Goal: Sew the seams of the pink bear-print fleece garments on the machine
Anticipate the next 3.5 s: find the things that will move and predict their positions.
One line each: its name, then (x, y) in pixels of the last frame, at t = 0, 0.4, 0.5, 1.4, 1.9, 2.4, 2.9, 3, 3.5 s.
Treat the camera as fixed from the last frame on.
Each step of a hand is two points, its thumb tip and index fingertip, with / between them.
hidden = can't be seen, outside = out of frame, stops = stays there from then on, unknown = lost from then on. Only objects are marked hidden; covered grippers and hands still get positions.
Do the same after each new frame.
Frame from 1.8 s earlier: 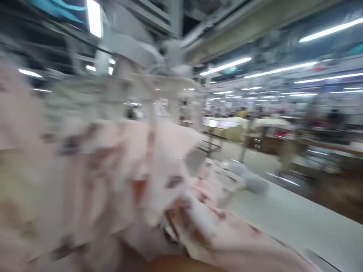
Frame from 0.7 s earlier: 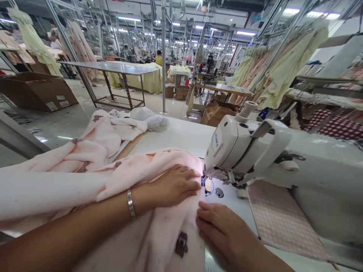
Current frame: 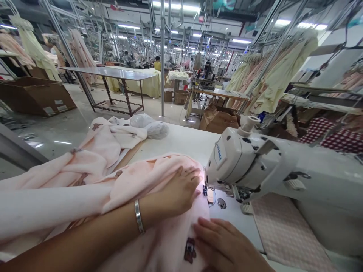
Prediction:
pink bear-print fleece garment: (139, 189) (144, 162) (144, 165) (142, 181) (139, 183) (143, 171) (145, 172) stops
left hand: (200, 191)/(203, 182) (200, 162)/(203, 160) (195, 168)/(200, 166) (193, 226)/(192, 231) (196, 221)/(197, 222) (201, 204)/(203, 192) (203, 207)/(200, 210) (203, 208)/(200, 215) (205, 205)/(201, 212)
right hand: (205, 271)/(198, 243) (224, 211)/(217, 204) (223, 216)/(213, 209) (209, 229)/(201, 226) (210, 231)/(203, 229) (207, 220)/(204, 211) (209, 227)/(204, 220) (212, 219)/(208, 213) (225, 203)/(219, 201)

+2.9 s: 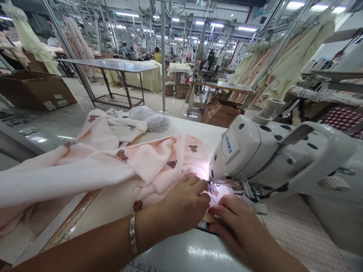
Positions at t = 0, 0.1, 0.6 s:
right hand: (212, 223)/(207, 215) (217, 215)/(211, 209) (230, 199)/(223, 197)

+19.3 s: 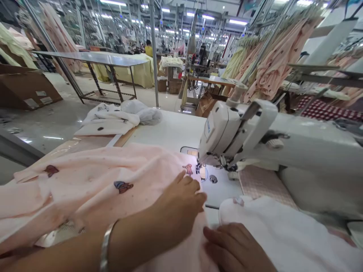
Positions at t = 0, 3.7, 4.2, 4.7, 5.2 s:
pink bear-print fleece garment: (116, 193) hidden (92, 197) (101, 199) (121, 180)

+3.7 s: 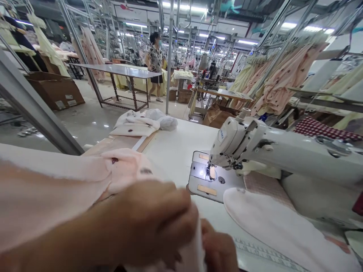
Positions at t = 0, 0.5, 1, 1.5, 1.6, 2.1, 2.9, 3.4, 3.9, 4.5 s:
pink bear-print fleece garment: (99, 181) (133, 180) (138, 182) (151, 171) (152, 170) (155, 173) (161, 161) (155, 163) (165, 170) (165, 162)
left hand: (193, 206)/(189, 213) (202, 169)/(202, 170) (210, 221)/(207, 199) (211, 190)/(209, 177) (210, 191)/(209, 180) (205, 194)/(207, 191) (207, 169)/(204, 172) (203, 165)/(205, 168) (206, 149)/(207, 152) (201, 183)/(200, 187)

